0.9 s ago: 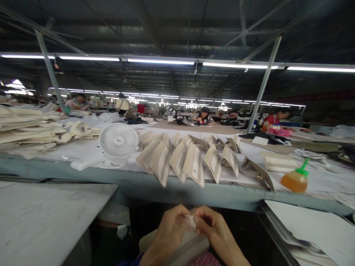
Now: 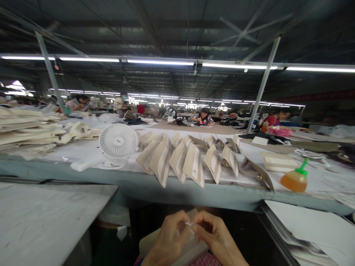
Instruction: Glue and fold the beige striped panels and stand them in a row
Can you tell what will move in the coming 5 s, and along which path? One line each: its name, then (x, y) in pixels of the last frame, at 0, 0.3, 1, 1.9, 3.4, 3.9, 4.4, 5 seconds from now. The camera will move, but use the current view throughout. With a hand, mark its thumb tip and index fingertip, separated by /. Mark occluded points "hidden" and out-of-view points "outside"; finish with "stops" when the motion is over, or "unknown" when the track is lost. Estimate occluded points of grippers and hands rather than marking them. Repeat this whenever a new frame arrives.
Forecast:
small white film strip: (189, 225) (190, 227) (207, 221) (202, 239) (204, 253) (195, 233) (191, 233) (192, 235)
left hand: (191, 226)/(189, 232) (191, 229)/(190, 234) (187, 220)/(187, 229) (199, 234)/(197, 228) (196, 249)/(206, 257) (191, 232)/(198, 230) (190, 245)/(192, 243) (191, 254)/(195, 248)
right hand: (190, 223)/(193, 230) (191, 227)/(194, 232) (208, 218)/(207, 219) (207, 239)/(205, 238) (209, 246)/(211, 243) (203, 225)/(204, 236) (195, 227)/(197, 234) (193, 227)/(196, 232)

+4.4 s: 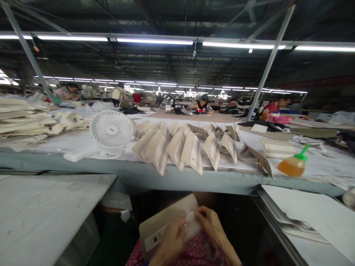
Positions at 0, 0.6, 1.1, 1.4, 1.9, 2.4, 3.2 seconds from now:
small white film strip: (190, 216) (190, 218) (188, 219) (186, 220) (181, 222) (181, 209) hidden
left hand: (188, 227)/(191, 225) (190, 234)/(193, 229) (191, 238)/(196, 224) (192, 239)/(195, 227) (184, 219)/(180, 222) (148, 214)/(145, 208) (140, 233)/(148, 231)
right hand: (193, 210)/(195, 216) (191, 211)/(194, 214) (192, 210)/(195, 212) (194, 209)/(196, 211) (190, 221)/(189, 239) (177, 211)/(180, 220) (151, 235)/(155, 240)

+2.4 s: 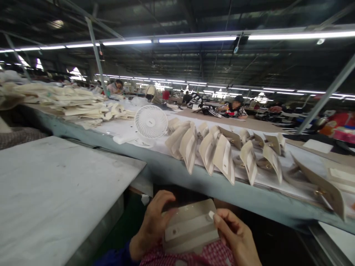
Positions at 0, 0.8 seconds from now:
left hand: (176, 207)/(174, 201) (166, 222)/(171, 223)
right hand: (209, 215)/(210, 226) (173, 227)/(176, 233)

